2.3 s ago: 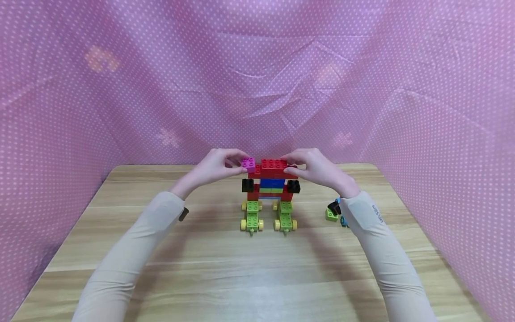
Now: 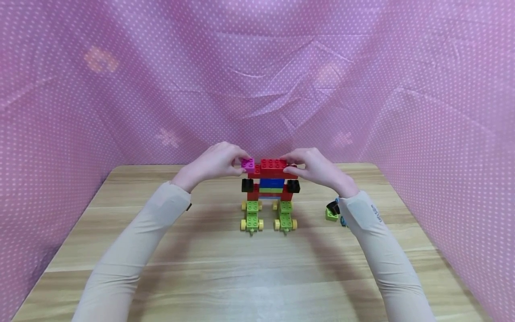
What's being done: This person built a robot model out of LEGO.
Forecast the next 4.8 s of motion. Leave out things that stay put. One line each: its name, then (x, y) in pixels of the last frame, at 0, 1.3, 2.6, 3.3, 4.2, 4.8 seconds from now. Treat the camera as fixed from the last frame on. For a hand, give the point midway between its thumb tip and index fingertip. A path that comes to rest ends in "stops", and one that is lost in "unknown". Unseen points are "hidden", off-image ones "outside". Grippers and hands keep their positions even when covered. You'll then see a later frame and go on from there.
left hand: (243, 166) (247, 165) (248, 165) (244, 165) (237, 165) (183, 187)

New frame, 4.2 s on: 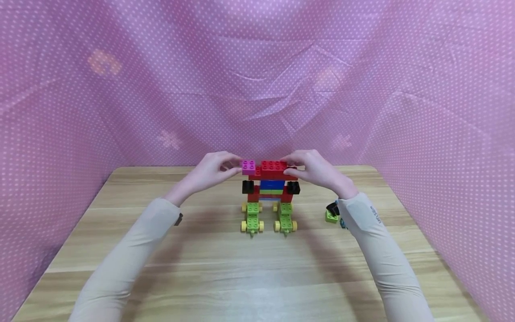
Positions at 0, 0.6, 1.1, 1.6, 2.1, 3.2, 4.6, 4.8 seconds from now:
pink square LEGO brick: hidden (160, 216) (160, 216) (160, 214) (172, 205) (200, 182) (238, 157) (240, 158)
left hand: (238, 167) (184, 188) (157, 213) (155, 216) (168, 206) (194, 183) (232, 160) (234, 161)
right hand: (279, 168) (279, 168) (279, 168) (279, 168) (279, 168) (261, 165) (249, 167) (249, 167)

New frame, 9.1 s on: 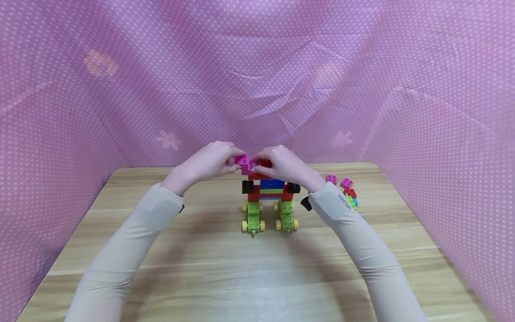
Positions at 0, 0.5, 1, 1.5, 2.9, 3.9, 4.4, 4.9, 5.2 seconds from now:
right hand: (248, 167) (248, 167) (248, 167) (248, 167) (248, 167) (267, 157) (304, 149) (333, 159) (340, 168)

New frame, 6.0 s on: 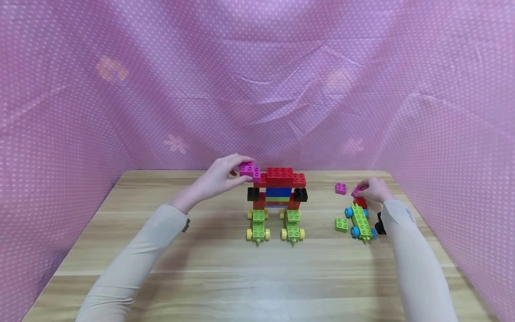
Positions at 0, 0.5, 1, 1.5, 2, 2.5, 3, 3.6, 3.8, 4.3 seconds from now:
pink square LEGO brick: (356, 191) (352, 176) (332, 169) (316, 174) (308, 175) (304, 176) stops
right hand: (352, 192) (346, 174) (328, 168) (313, 172) (307, 174) (304, 176) stops

